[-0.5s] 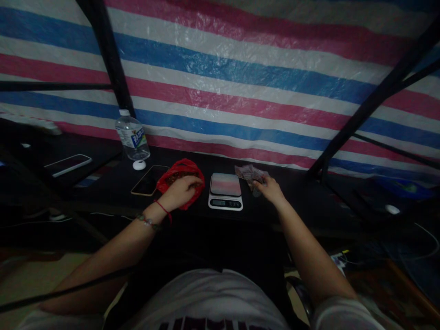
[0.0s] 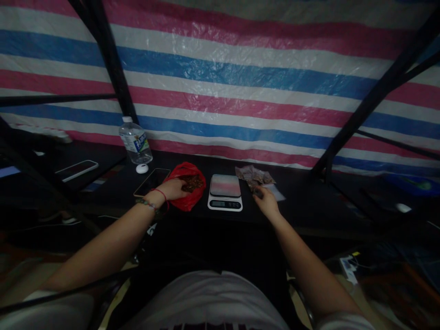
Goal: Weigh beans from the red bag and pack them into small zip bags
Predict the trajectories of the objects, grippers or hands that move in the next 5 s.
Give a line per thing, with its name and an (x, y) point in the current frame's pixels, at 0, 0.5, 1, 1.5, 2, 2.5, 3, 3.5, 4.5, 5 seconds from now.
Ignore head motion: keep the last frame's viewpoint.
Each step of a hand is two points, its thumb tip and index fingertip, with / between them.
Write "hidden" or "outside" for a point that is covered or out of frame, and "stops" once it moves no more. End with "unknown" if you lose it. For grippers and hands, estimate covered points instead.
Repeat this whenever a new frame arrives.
left hand: (190, 194)/(189, 188) (192, 184)/(195, 180) (182, 204)/(181, 185) (185, 198)/(183, 181) (176, 187)/(172, 175) (170, 195)/(162, 179) (178, 208)/(177, 195) (179, 194)/(181, 192) (176, 192)/(177, 194) (189, 195)/(183, 204)
right hand: (255, 195)/(255, 187) (233, 188)/(236, 176) (202, 185)/(198, 185) (193, 194)/(184, 189) (183, 190)/(178, 185) (184, 188)/(180, 176) (195, 192)/(189, 192) (185, 195)/(183, 192) (191, 186)/(190, 178) (199, 185)/(200, 177)

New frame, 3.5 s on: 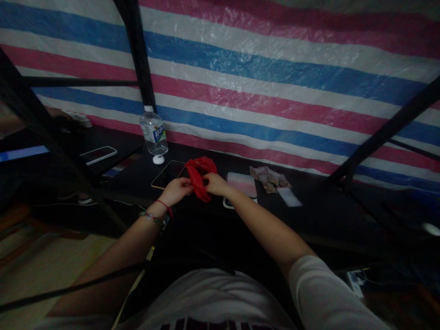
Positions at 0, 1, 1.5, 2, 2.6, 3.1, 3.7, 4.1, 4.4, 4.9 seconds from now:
small brown cylindrical piece: hidden (211, 173) (220, 174) (246, 178) stops
left hand: (195, 189)/(196, 186) (193, 186)/(192, 188) (206, 191)/(198, 199) (205, 186)/(205, 180) (209, 188)/(205, 189) (212, 184)/(209, 175) (206, 178)/(203, 175) (203, 179)/(204, 176) (199, 177)/(200, 175) (207, 174)/(207, 174)
right hand: (201, 190)/(199, 186) (207, 181)/(206, 174) (216, 181)/(217, 173) (243, 181)/(246, 176) (265, 194)/(263, 190) stops

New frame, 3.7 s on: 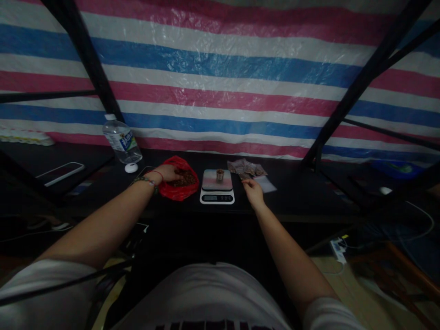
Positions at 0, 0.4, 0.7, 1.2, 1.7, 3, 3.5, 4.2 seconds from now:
left hand: (182, 179)/(181, 177) (179, 181)/(181, 178) (175, 179)/(178, 177) (182, 175)/(183, 175) (180, 182)/(184, 179) (222, 171)/(224, 173) (222, 172)/(225, 172) (220, 164)/(224, 165)

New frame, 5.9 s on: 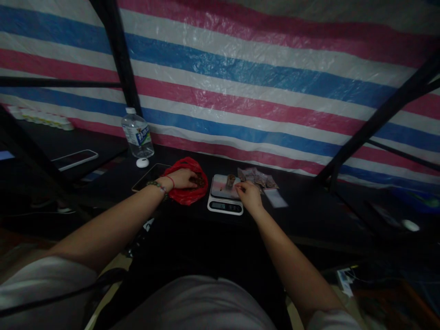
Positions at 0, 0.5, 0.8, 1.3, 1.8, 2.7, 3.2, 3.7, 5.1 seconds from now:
left hand: (196, 186)/(199, 182) (194, 187)/(199, 183) (193, 184)/(197, 184) (190, 183)/(195, 180) (189, 183)/(195, 180) (216, 179)/(218, 179) (224, 185)/(225, 180) (216, 177)/(221, 173) (214, 191)/(206, 198)
right hand: (238, 188)/(234, 187) (252, 193)/(250, 193) (254, 192)/(252, 192) (253, 192)/(251, 192) (253, 192)/(251, 193) (253, 192)/(251, 193) (253, 192)/(251, 193) (253, 192)/(250, 192) (273, 201)/(272, 203)

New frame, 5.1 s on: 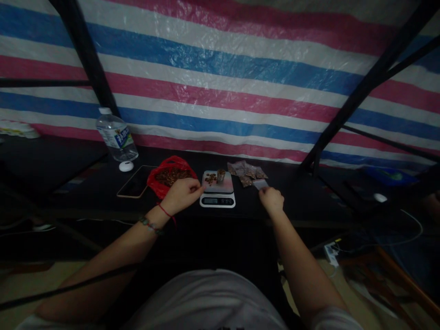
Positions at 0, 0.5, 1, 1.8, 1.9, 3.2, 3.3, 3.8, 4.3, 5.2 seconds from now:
small clear zip bag: (261, 185) (216, 186) (217, 189) (209, 197) (210, 197) (211, 200) (211, 200) (211, 199) (213, 199) (206, 200)
left hand: (204, 187)/(197, 195) (203, 189)/(207, 181) (209, 196)/(207, 199) (211, 197)/(209, 202) (210, 195)/(208, 201) (211, 198)/(212, 201) (211, 199)/(213, 201) (210, 199)/(212, 202) (206, 203)/(205, 210) (209, 212)/(210, 190)
right hand: (263, 191)/(263, 193) (225, 175)/(225, 182) (227, 182)/(228, 175) (209, 201)/(204, 198) (209, 203)/(203, 198) (211, 199)/(206, 197) (211, 199)/(206, 197) (212, 199)/(206, 201) (221, 197)/(216, 196) (214, 195)/(208, 192)

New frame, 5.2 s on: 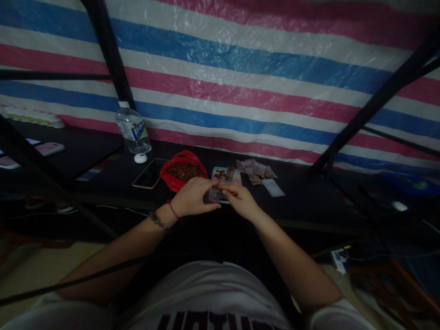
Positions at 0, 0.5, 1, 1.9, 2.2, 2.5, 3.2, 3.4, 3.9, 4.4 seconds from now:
small brown cylindrical piece: (230, 172) (231, 171) (221, 174) (209, 177) hidden hidden hidden hidden hidden hidden
small clear zip bag: (216, 194) (206, 178) (206, 178) (207, 178) (209, 179) (201, 177) (201, 180) (202, 181) (203, 184) (204, 185)
left hand: (219, 206)/(220, 185) (214, 184)/(210, 172) (215, 186)/(209, 170) (215, 185)/(209, 172) (213, 184)/(209, 171) (209, 179)/(207, 170) (208, 182)/(205, 173) (210, 186)/(206, 174) (211, 189)/(208, 175) (212, 190)/(209, 175)
right hand: (224, 191)/(219, 187) (229, 175)/(231, 170) (217, 181)/(220, 171) (215, 179)/(211, 169) (221, 185)/(214, 169) (249, 182)/(251, 174) (243, 179)/(246, 167) (227, 170)/(225, 166) (218, 179)/(214, 178) (227, 181)/(222, 178)

